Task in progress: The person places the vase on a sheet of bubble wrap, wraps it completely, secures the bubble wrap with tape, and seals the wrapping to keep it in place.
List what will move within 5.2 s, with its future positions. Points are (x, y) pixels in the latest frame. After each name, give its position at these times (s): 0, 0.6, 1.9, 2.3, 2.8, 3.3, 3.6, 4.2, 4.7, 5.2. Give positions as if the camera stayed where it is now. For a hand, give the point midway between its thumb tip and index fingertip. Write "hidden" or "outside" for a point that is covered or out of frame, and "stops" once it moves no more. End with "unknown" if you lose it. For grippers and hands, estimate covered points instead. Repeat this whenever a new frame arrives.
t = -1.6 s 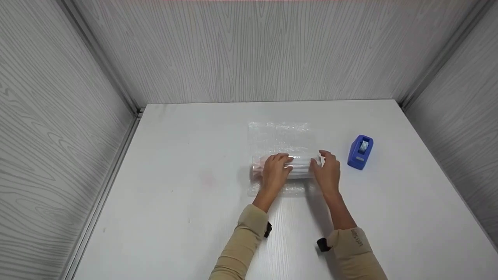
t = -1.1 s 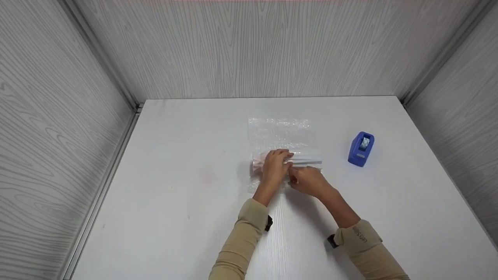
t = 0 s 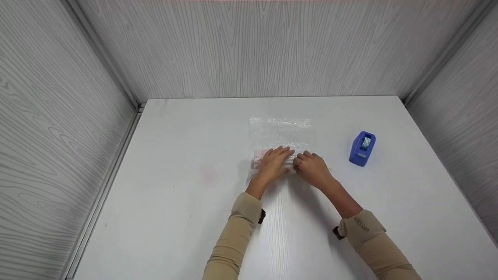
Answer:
white and pink ribbed vase: (287, 161) (286, 156) (287, 155) (286, 155) (285, 154) (285, 150) (286, 147) (286, 147) (286, 154) (286, 158)
left hand: (287, 157) (286, 147) (289, 153) (288, 152) (285, 147) (283, 144) (280, 140) (278, 139) (280, 149) (281, 154)
right hand: (293, 162) (289, 146) (288, 139) (288, 137) (291, 134) (289, 143) (290, 139) (288, 142) (287, 149) (288, 153)

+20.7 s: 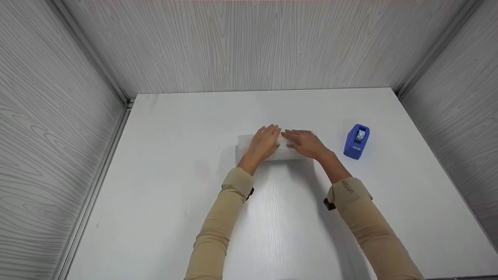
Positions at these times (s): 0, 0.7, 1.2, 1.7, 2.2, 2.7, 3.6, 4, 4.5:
left hand: (277, 134) (281, 144) (280, 140) (280, 142) (280, 140) (281, 138) (278, 141) (277, 132) (277, 134)
right hand: (281, 135) (280, 131) (285, 126) (281, 130) (284, 122) (283, 126) (281, 135) stops

